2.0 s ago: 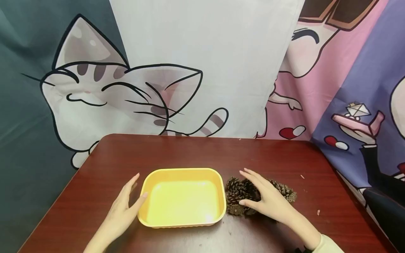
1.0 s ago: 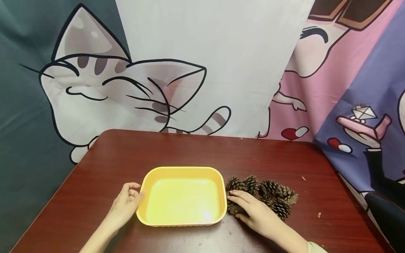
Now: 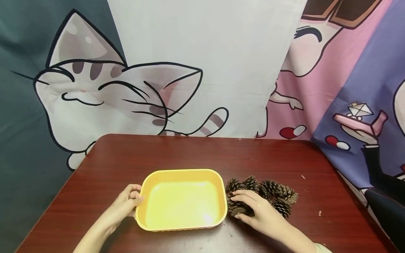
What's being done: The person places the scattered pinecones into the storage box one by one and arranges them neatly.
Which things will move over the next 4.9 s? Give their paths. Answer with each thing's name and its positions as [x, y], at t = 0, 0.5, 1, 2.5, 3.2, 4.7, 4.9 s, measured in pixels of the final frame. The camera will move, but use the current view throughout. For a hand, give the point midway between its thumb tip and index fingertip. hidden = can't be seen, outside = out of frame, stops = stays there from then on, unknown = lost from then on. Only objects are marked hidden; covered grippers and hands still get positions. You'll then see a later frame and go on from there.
brown pinecone: [237, 207] [236, 198] [199, 199] [156, 216] [159, 215] stops
right hand: [234, 209] [232, 199] [196, 203] [151, 218] [154, 215] [230, 186] [233, 185]

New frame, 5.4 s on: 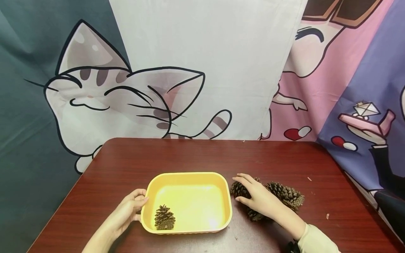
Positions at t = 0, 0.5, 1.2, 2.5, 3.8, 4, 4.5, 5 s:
brown pinecone: [239, 189] [238, 189] [239, 187] [213, 181] [172, 195] [170, 196] [166, 197] [166, 198]
right hand: [234, 189] [234, 190] [234, 187] [208, 181] [168, 194] [165, 194] [163, 195] [171, 194]

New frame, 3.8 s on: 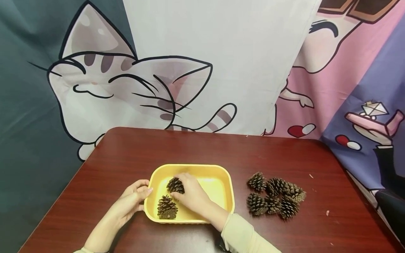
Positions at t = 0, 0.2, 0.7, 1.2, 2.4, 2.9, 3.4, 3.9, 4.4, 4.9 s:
brown pinecone: [256, 204] [256, 204] [256, 204] [256, 204] [256, 204] [256, 204] [257, 203] [255, 202] [255, 198] [245, 192]
right hand: [171, 186] [169, 186] [167, 187] [176, 186] [251, 186] [254, 199] [251, 204] [251, 205] [251, 202] [241, 198]

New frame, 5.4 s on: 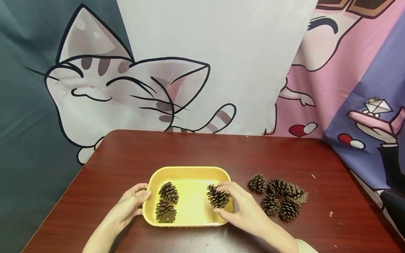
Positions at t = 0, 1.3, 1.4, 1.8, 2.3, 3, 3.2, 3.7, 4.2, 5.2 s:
brown pinecone: [218, 197] [186, 211] [184, 211] stops
right hand: [215, 202] [184, 216] [182, 216] [181, 215] [185, 212] [220, 201] [228, 199] [250, 188] [257, 182] [254, 181]

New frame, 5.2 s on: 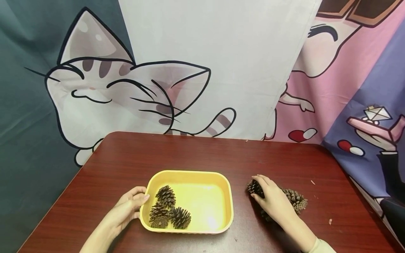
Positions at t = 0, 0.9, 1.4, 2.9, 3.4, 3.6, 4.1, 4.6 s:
brown pinecone: [256, 188] [239, 185] [218, 186] [184, 195] stops
right hand: [252, 186] [237, 185] [215, 186] [180, 195] [179, 195] [180, 193] [186, 185] [206, 185]

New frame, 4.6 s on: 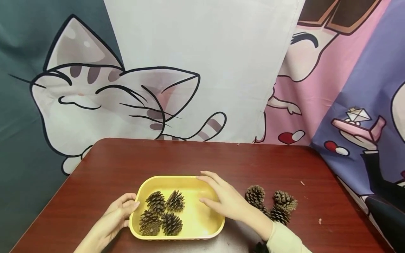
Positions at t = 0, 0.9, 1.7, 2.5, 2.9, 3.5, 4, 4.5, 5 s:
brown pinecone: [262, 212] [262, 212] [259, 214] [251, 209] [233, 200] [208, 209] [197, 221] [189, 223] [189, 223]
right hand: [197, 189] [256, 210] [255, 216] [249, 213] [231, 205] [206, 214] [196, 225] [187, 229] [186, 228]

